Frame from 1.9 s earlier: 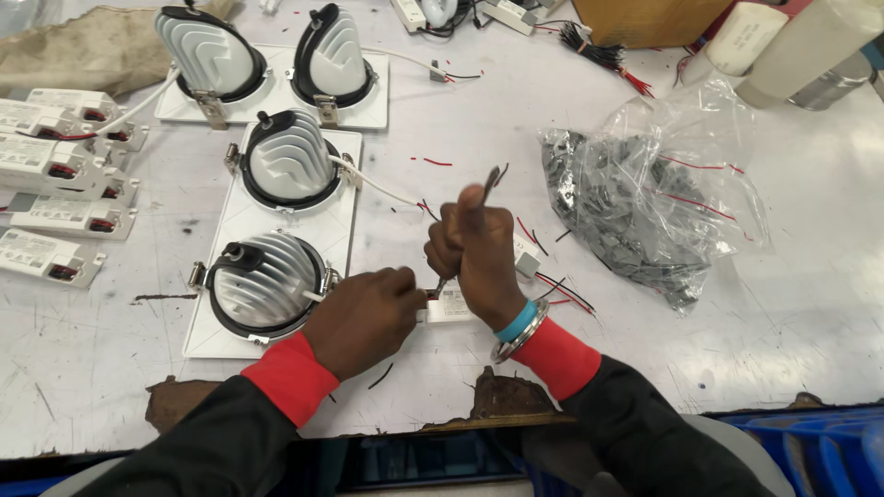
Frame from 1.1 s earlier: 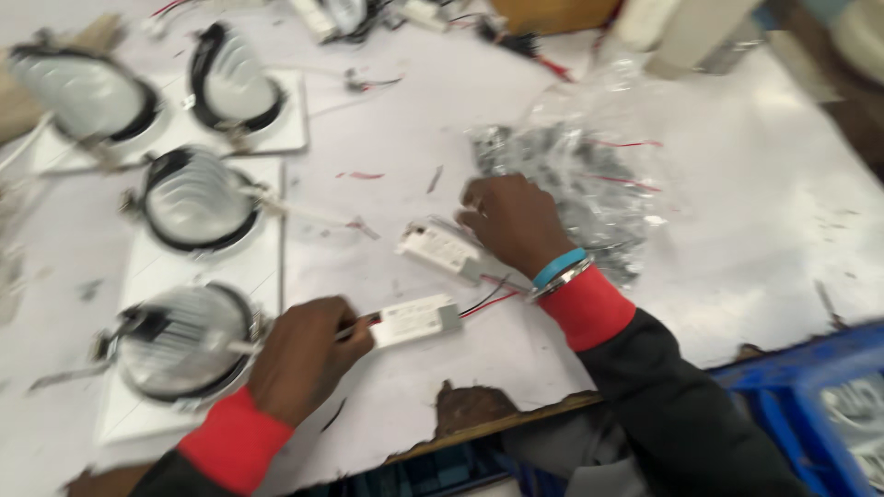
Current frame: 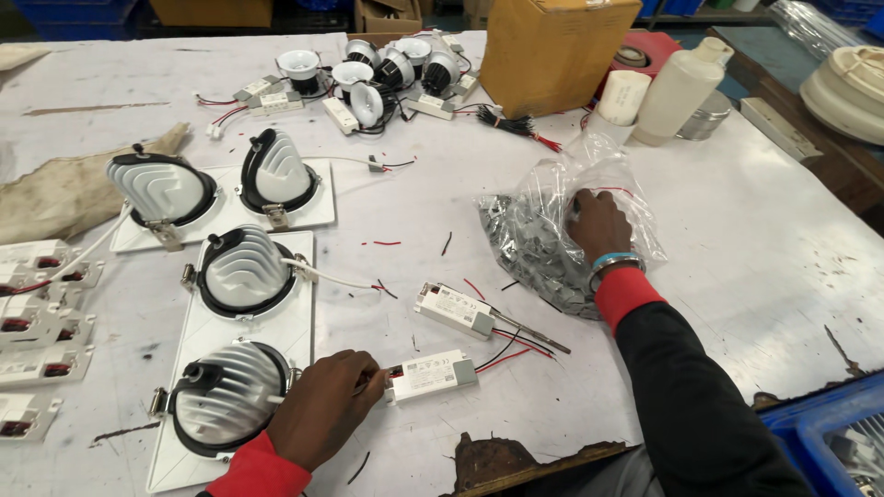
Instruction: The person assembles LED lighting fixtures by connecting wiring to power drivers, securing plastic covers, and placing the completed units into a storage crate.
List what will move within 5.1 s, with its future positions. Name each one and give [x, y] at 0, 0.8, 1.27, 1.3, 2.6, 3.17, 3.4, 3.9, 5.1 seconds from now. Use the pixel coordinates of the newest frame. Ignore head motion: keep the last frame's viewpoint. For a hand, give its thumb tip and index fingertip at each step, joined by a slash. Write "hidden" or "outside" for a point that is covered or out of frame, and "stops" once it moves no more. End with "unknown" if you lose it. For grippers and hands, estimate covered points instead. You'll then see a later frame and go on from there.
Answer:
white LED driver: [431, 376] [436, 380] [440, 386] [440, 386] [434, 400] [433, 400] [425, 401] [416, 373] [413, 383]
small gray plastic cover: hidden [601, 175] [461, 306] [451, 316] [411, 393] [410, 394] [404, 399] [395, 377] [400, 383]
left hand: [384, 378]/[374, 379] [390, 380]/[382, 373] [397, 366]/[398, 348] [398, 363]/[398, 347] [388, 401]/[391, 401] [385, 403]/[388, 397] [402, 386]/[391, 402] [402, 383]/[395, 355] [403, 381]/[407, 366]
right hand: [570, 220]/[578, 203] [616, 169]/[603, 155] [477, 308]/[462, 280] [466, 321]/[450, 291] [415, 408]/[409, 386] [445, 424]/[413, 393] [436, 421]/[401, 384] [413, 399]/[417, 351] [415, 399]/[420, 369]

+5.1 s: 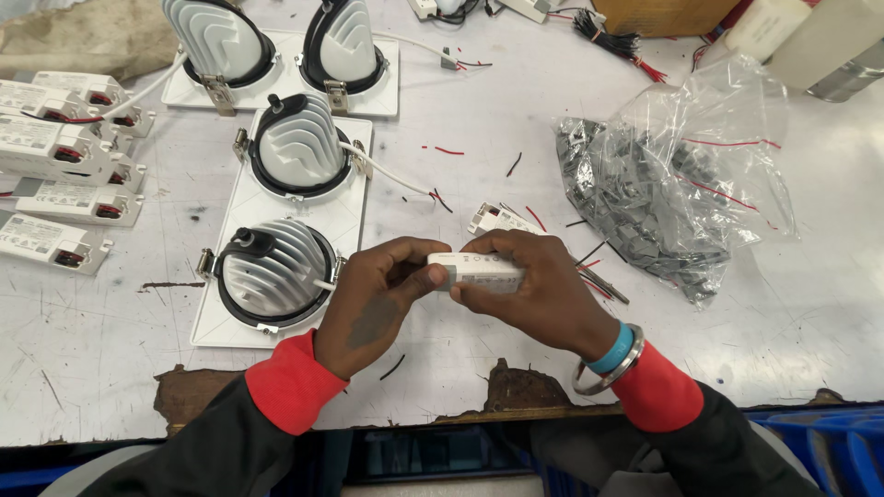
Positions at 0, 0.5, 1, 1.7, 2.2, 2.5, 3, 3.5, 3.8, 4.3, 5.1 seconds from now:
thin metal tool: [593, 275] [593, 275] [593, 275] [593, 275] [593, 275] [593, 275] [593, 275] [593, 275] [558, 240] [519, 200] [515, 184]
white LED driver: [477, 272] [476, 278] [470, 283] [403, 343] stops
white LED driver: [506, 225] [506, 225] [506, 225] [507, 225] [495, 257] [494, 260] stops
white twin-spotlight fixture: [286, 220] [286, 220] [286, 220] [257, 220] [260, 218] [263, 251] [273, 240] stops
small gray plastic cover: [445, 275] [445, 279] [437, 273] [360, 347] [360, 347] [360, 347] [360, 347] [360, 347] [360, 347] hidden hidden
left hand: [446, 274]/[450, 261] [444, 277]/[450, 262] [432, 258]/[439, 263] [367, 259]/[370, 261] [409, 220]/[416, 210] [445, 248]/[442, 238] [449, 248]/[448, 242] [456, 237]/[456, 238] [445, 237]/[438, 242] [434, 237]/[423, 237] [439, 246]/[430, 244]
right hand: [457, 295]/[465, 266] [452, 299]/[462, 269] [456, 276]/[454, 275] [502, 246]/[508, 211] [509, 279]/[490, 240] [477, 269]/[476, 227] [471, 245]/[469, 245] [494, 235]/[487, 245] [519, 213]/[513, 225] [524, 201]/[535, 204] [609, 77]/[555, 167]

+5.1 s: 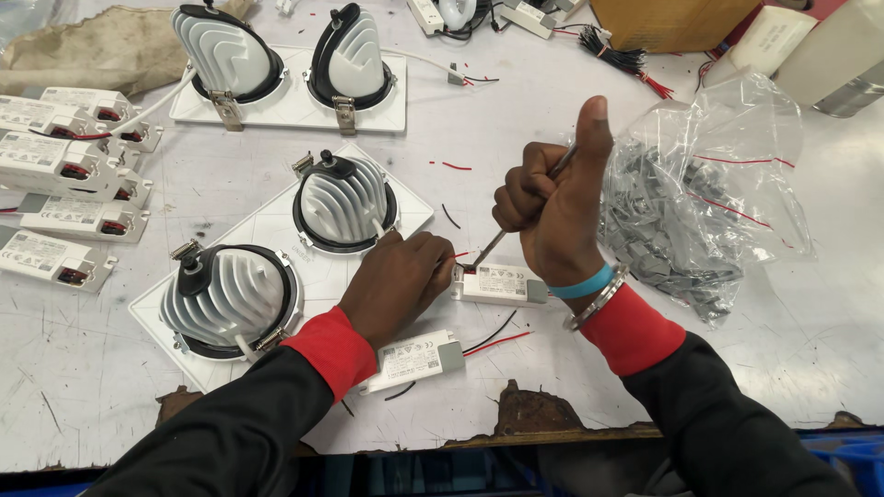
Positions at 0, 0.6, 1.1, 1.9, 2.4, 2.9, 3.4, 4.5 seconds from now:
thin metal tool: [525, 207] [524, 211] [521, 218] [521, 221] [524, 214] [527, 220] [530, 217] [550, 207]
left hand: [449, 265]/[440, 262] [450, 267]/[442, 266] [459, 269]/[449, 270] [462, 272]/[458, 268] [450, 236]/[446, 225] [453, 286]/[456, 271] [453, 290]/[450, 280] [432, 288]/[460, 273]
right hand: [613, 108]/[563, 191] [591, 121]/[550, 202] [584, 148]/[545, 219] [588, 157]/[548, 227] [576, 153]/[544, 225] [591, 150]/[550, 221] [591, 150]/[549, 220] [637, 135]/[575, 206]

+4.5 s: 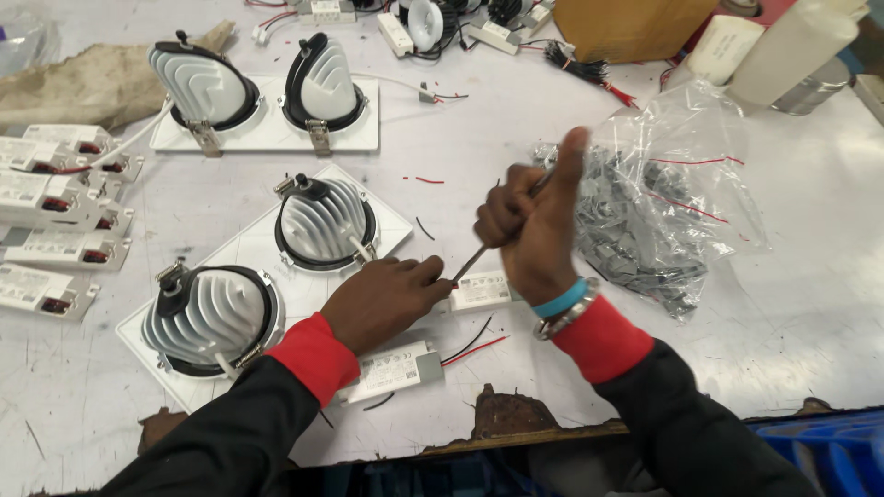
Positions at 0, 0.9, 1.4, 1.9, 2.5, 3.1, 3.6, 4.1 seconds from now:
thin metal tool: [514, 214] [522, 256] stops
white LED driver: [488, 290] [477, 282] [476, 281] [475, 287] [479, 295] [482, 297] [475, 274] [475, 278]
small gray plastic cover: hidden hidden hidden [690, 162] [462, 273] [455, 285] [443, 278] [447, 278]
left hand: [418, 299]/[445, 283] [405, 292]/[436, 279] [417, 287]/[426, 275] [423, 286]/[427, 273] [429, 291]/[433, 285] [428, 289]/[434, 285] [455, 285]/[438, 262] [447, 291]/[452, 260]
right hand: [591, 147]/[544, 214] [657, 180]/[656, 183] [640, 195]/[638, 190] [673, 166]/[690, 175] [459, 295]/[452, 259] [479, 319]/[458, 286] [463, 312]/[463, 259] [446, 306]/[457, 274]

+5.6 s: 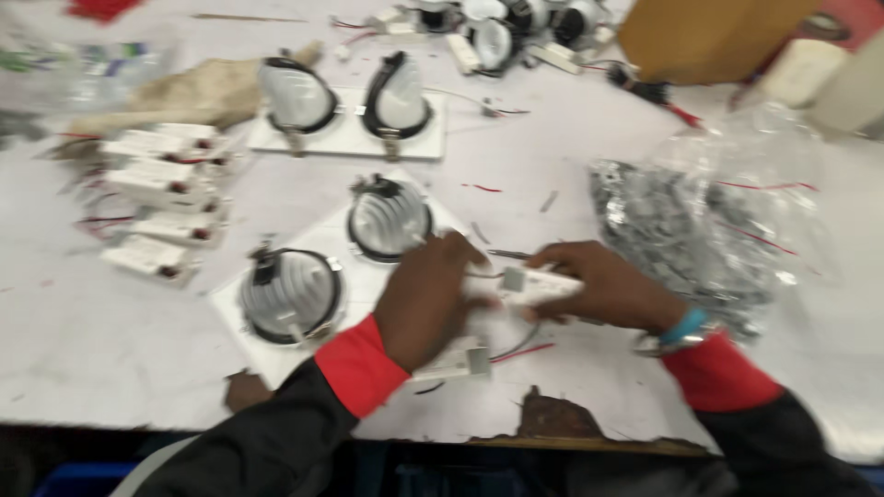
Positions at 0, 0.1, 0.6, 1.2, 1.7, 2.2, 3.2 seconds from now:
white LED driver: [445, 362] [432, 358] [299, 228] [303, 243] [376, 257] [355, 254] [549, 437]
white LED driver: [540, 287] [533, 275] [532, 277] [365, 249] [411, 256] [401, 241] [533, 410]
white twin-spotlight fixture: [340, 266] [340, 266] [340, 266] [340, 266] [352, 286] [344, 287] [552, 409]
small gray plastic cover: [512, 279] [494, 270] [497, 279] [377, 283] [433, 285] hidden hidden
left hand: [490, 303]/[476, 268] [468, 396]/[456, 332] [352, 211]/[308, 218] [315, 216]/[304, 230] [349, 203]/[339, 238] [371, 210]/[386, 237] unknown
right hand: [528, 316]/[523, 273] [537, 311]/[525, 256] [545, 303]/[524, 248] [378, 238]/[341, 239] [446, 260]/[460, 271] [419, 241]/[447, 236] [587, 419]/[580, 372]

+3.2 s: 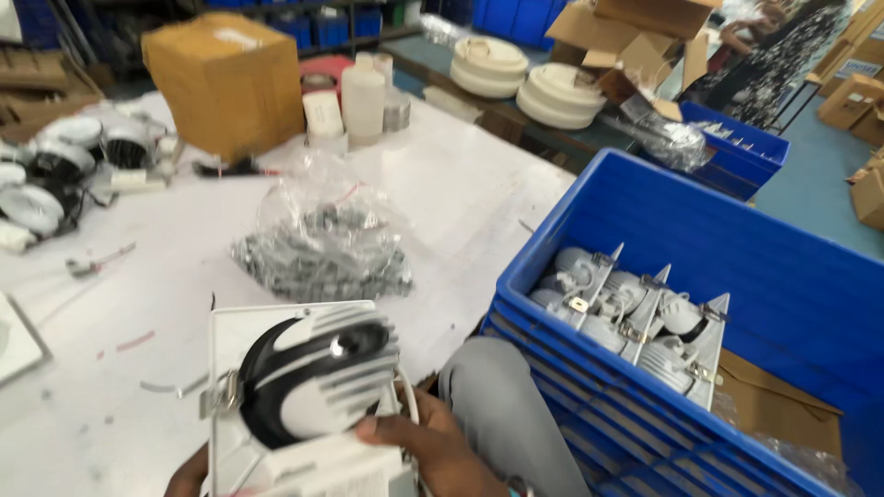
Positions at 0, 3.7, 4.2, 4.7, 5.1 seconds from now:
white LED driver: [325, 469] [723, 350] hidden hidden hidden
white LED driver: [331, 457] [726, 351] hidden hidden hidden
white twin-spotlight fixture: [307, 449] [743, 362] [870, 439] hidden hidden
right hand: [366, 423]/[352, 392] [761, 337]/[744, 339] [860, 294]/outside [366, 378]/[325, 333] outside

